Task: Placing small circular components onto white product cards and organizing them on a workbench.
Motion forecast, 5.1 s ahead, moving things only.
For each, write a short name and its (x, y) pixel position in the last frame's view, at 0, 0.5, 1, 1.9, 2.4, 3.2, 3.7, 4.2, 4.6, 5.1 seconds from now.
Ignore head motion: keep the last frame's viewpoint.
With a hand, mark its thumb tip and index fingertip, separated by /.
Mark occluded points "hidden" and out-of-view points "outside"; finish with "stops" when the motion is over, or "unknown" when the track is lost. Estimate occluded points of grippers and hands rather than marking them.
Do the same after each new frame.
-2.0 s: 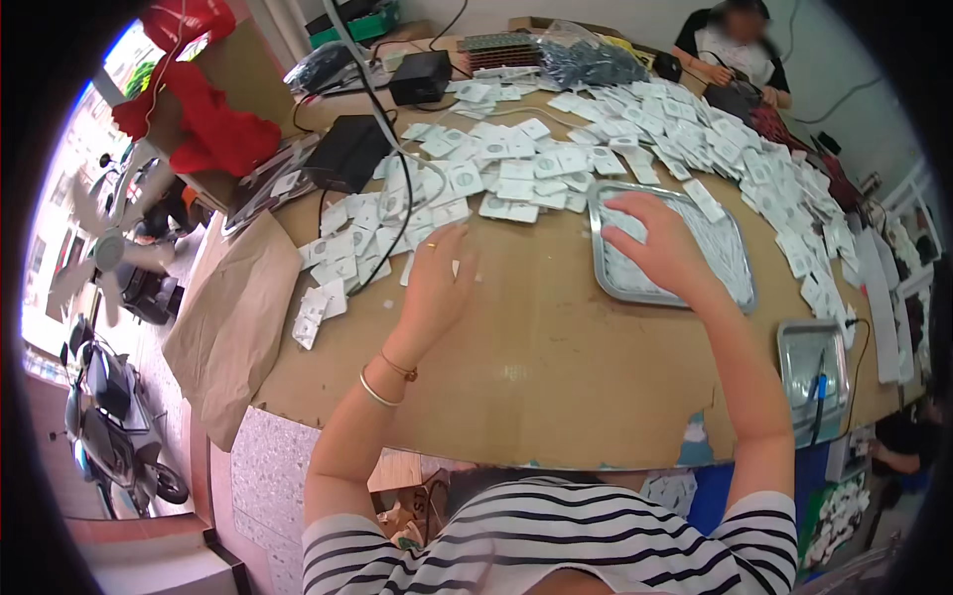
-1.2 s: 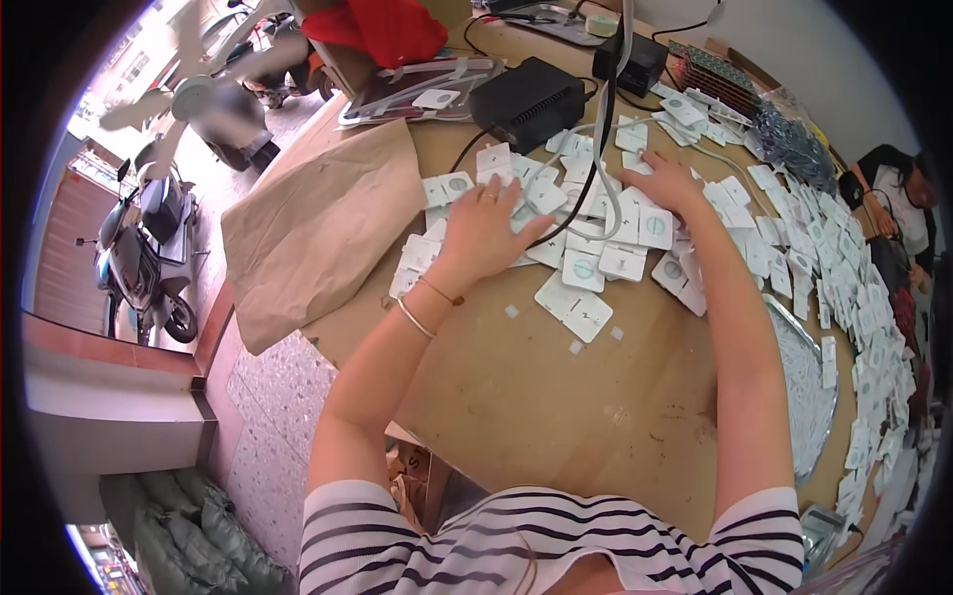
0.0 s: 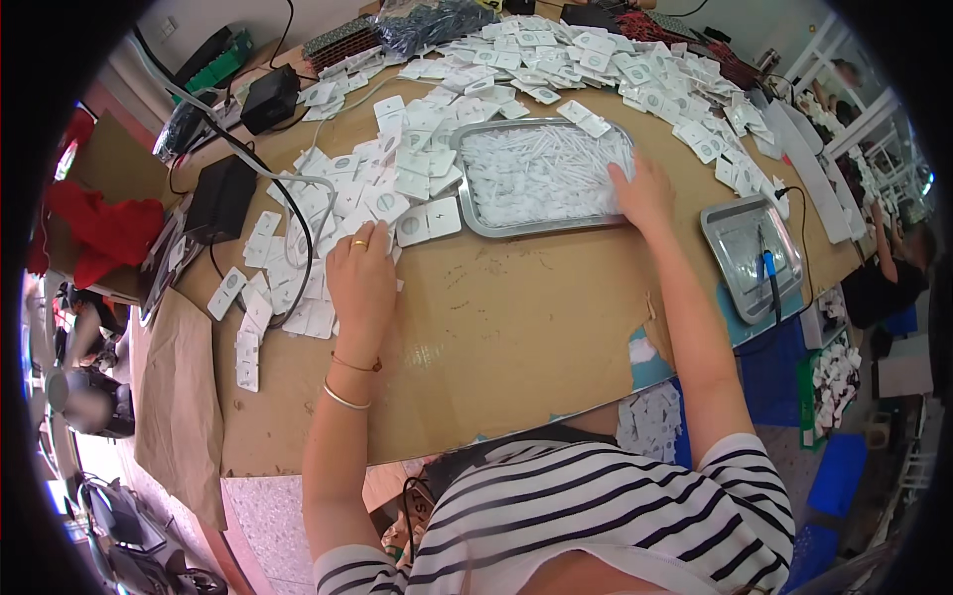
white hinged product card: (427, 222) (432, 236) (496, 251) (508, 271) (511, 276) (477, 284) (484, 275) (509, 281) (518, 284) (665, 257)
left hand: (390, 251)/(380, 226) (416, 228)/(405, 221) (491, 262)/(493, 249) (491, 278)/(498, 275) (485, 279)/(493, 275) (476, 276)/(449, 251) (487, 272)/(487, 261) (512, 291)/(501, 267) (526, 303)/(506, 271) (418, 278)/(380, 243)
right hand: (614, 164)/(636, 146) (567, 163)/(565, 156) (529, 265)/(517, 252) (518, 283)/(524, 287) (528, 285)/(529, 290) (522, 186)/(528, 180) (526, 236)/(514, 219) (510, 274)/(515, 266) (524, 268)/(528, 248) (669, 247)/(679, 241)

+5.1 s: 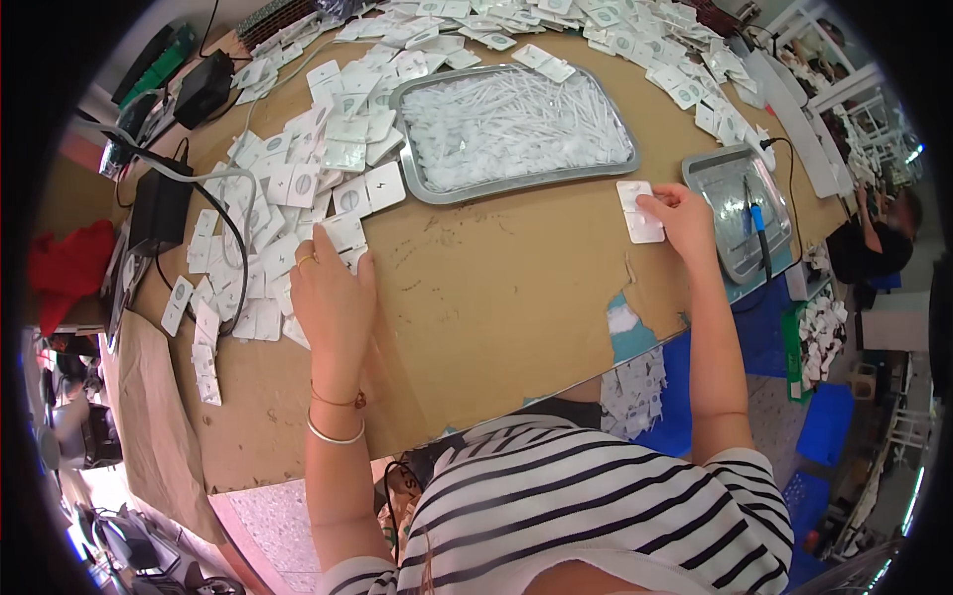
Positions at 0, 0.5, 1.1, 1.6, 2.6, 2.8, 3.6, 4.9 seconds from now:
white hinged product card: (345, 238) (333, 227) (431, 253) (450, 245) (472, 255) (470, 256) (449, 251) (418, 247)
left hand: (364, 260)/(319, 229) (358, 242)/(321, 222) (416, 253)/(453, 235) (453, 264)/(438, 228) (459, 281)/(452, 241) (459, 277)/(450, 239) (437, 257)/(456, 249) (399, 242)/(416, 228)
right hand: (644, 201)/(655, 195) (537, 124)/(537, 118) (493, 256)/(475, 239) (497, 251)/(473, 241) (484, 260)/(478, 258) (486, 264)/(482, 249) (493, 248)/(482, 229) (474, 134)/(474, 129)

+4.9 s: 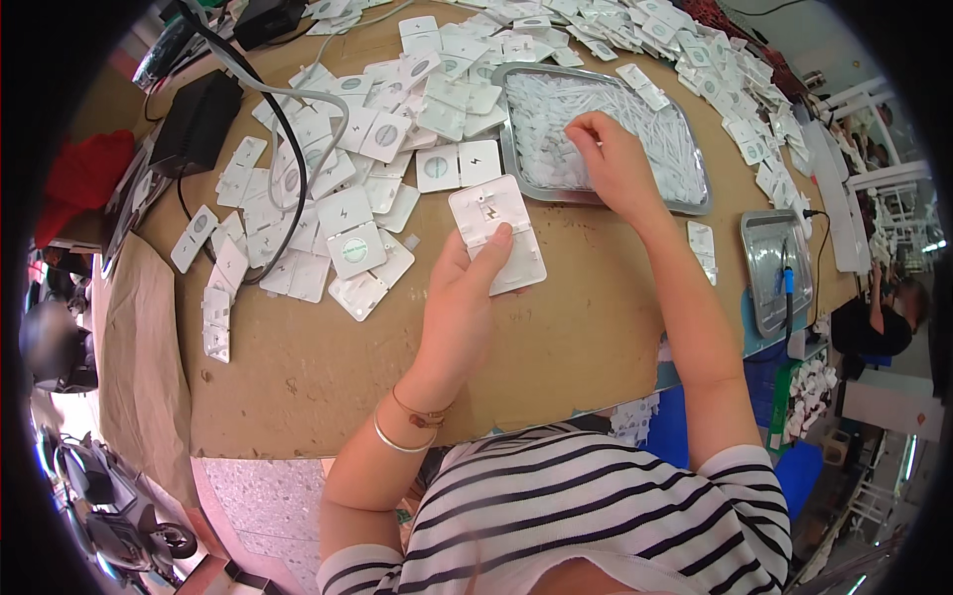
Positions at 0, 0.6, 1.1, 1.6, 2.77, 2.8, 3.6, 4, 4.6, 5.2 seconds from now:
white hinged product card: (497, 235) (532, 244) (538, 251) (557, 260) (679, 249) stops
white hinged product card: (351, 232) (351, 232) (351, 232) (351, 232) (335, 230) (335, 234) (547, 223) (541, 230) (498, 234) (507, 245)
left hand: (500, 228)/(512, 216) (544, 256)/(536, 250) (546, 266)/(536, 260) (562, 287)/(540, 265) (345, 254)/(304, 236) (351, 256)/(306, 239) (546, 244)/(535, 219) (525, 230)/(533, 226) (485, 220)/(492, 235) (487, 224)/(535, 231)
right hand: (572, 135)/(570, 130) (549, 236)/(557, 212) (549, 240)/(561, 200) (569, 255)/(569, 217) (634, 154)/(634, 150) (633, 152)/(633, 148) (570, 239)/(575, 230) (560, 231)/(562, 220) (568, 144)/(570, 136) (579, 230)/(563, 210)

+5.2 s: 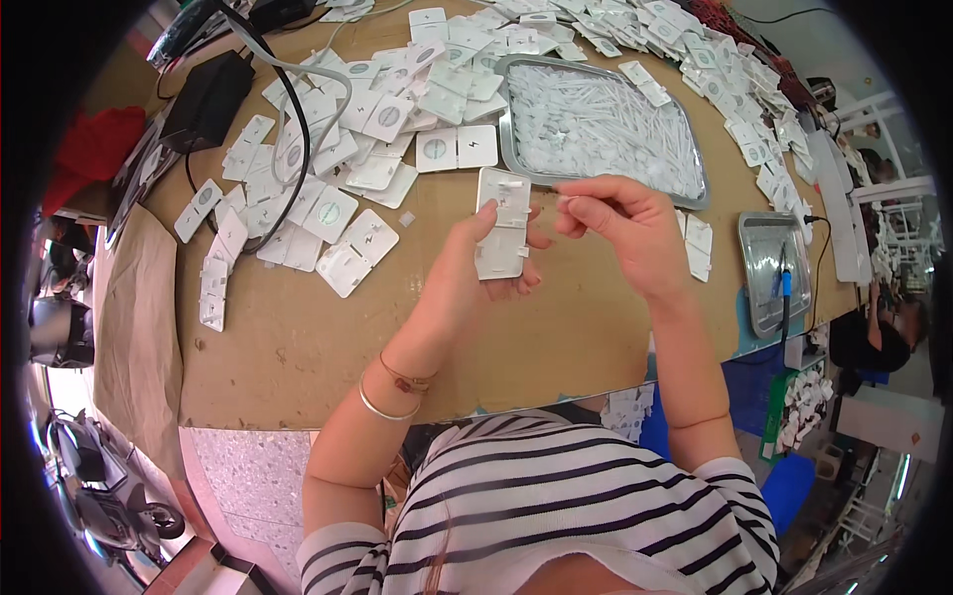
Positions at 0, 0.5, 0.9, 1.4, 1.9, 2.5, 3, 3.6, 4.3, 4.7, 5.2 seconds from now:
white hinged product card: (502, 223) (526, 248) (563, 264) (642, 244) stops
white hinged product card: (456, 147) (456, 147) (456, 147) (456, 147) (464, 138) (459, 174) (529, 195) (541, 196) (544, 196) (534, 201) (546, 209)
left hand: (484, 202)/(531, 214) (486, 205)/(554, 249) (531, 241)/(560, 274) (631, 232)/(594, 249) (464, 163)/(467, 141) (430, 140)/(488, 139) (544, 215)/(533, 184) (538, 209)/(536, 190) (541, 220)/(539, 190) (543, 219)/(531, 194) (545, 230)/(542, 202)
right hand: (573, 212)/(558, 193) (539, 228)/(555, 207) (565, 238)/(577, 216) (670, 247)/(676, 229) (647, 180)/(648, 161) (601, 130)/(602, 124) (573, 207)/(567, 196) (566, 220)/(571, 192) (574, 211)/(575, 195) (574, 221)/(572, 204) (573, 216)/(574, 209)

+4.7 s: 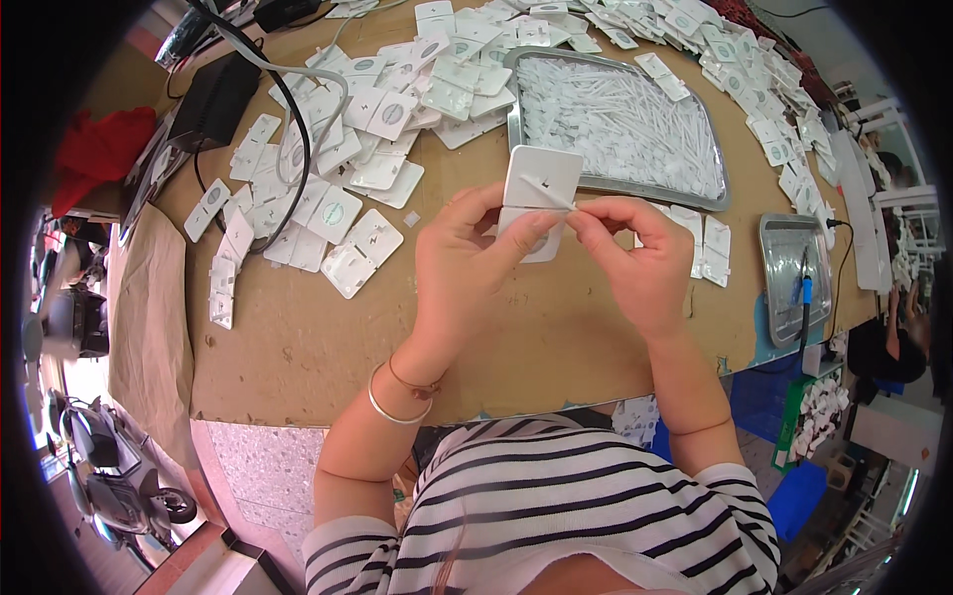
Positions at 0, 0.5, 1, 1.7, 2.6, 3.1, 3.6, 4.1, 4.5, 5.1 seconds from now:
white hinged product card: (538, 202) (551, 210) (493, 187) (484, 205) (510, 224) (541, 225) (553, 239) (609, 243) (617, 243) (617, 243)
white hinged product card: hidden hidden hidden hidden hidden hidden hidden (451, 83) (457, 79) (472, 177)
left hand: (547, 222)/(535, 194) (547, 233)/(546, 203) (476, 175)/(492, 180) (489, 177)/(503, 192) (497, 186)/(557, 193) (519, 186)/(571, 216) (541, 214)/(572, 241) (602, 231)/(558, 245) (470, 83)/(423, 70) (470, 144)/(500, 161)
right hand: (581, 222)/(579, 205) (581, 218)/(582, 209) (595, 157)/(595, 150) (622, 131)/(609, 127) (585, 197)/(577, 166) (579, 212)/(581, 205) (564, 208)/(581, 191) (680, 209)/(686, 189) (663, 188)/(665, 170) (624, 117)/(624, 108)

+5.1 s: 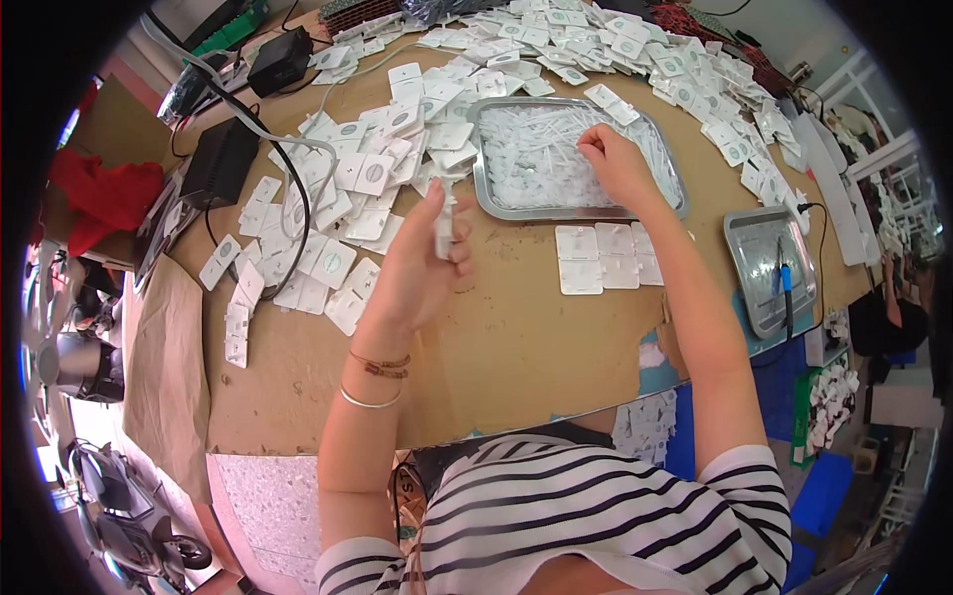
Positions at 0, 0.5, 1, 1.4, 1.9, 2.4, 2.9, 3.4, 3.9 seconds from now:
white hinged product card: (444, 223) (490, 230) (504, 231) (508, 235) (729, 408) hidden hidden hidden hidden
white hinged product card: (363, 173) (363, 173) (363, 173) (363, 173) (359, 168) (463, 188) (514, 239) (517, 251) (508, 253)
left hand: (439, 195)/(468, 207) (483, 235)/(484, 225) (502, 246)/(499, 226) (500, 246)/(499, 230) (365, 188)/(366, 151) (432, 217)/(449, 196) (513, 260)/(502, 234) (497, 248)/(506, 239) (492, 257)/(491, 248)
right hand: (580, 151)/(581, 143) (571, 153)/(568, 150) (537, 234)/(529, 225) (565, 214)/(553, 211) (742, 399)/(736, 399) (682, 338)/(673, 333) (540, 256)/(544, 243) (532, 257)/(534, 260) (528, 266)/(526, 270)

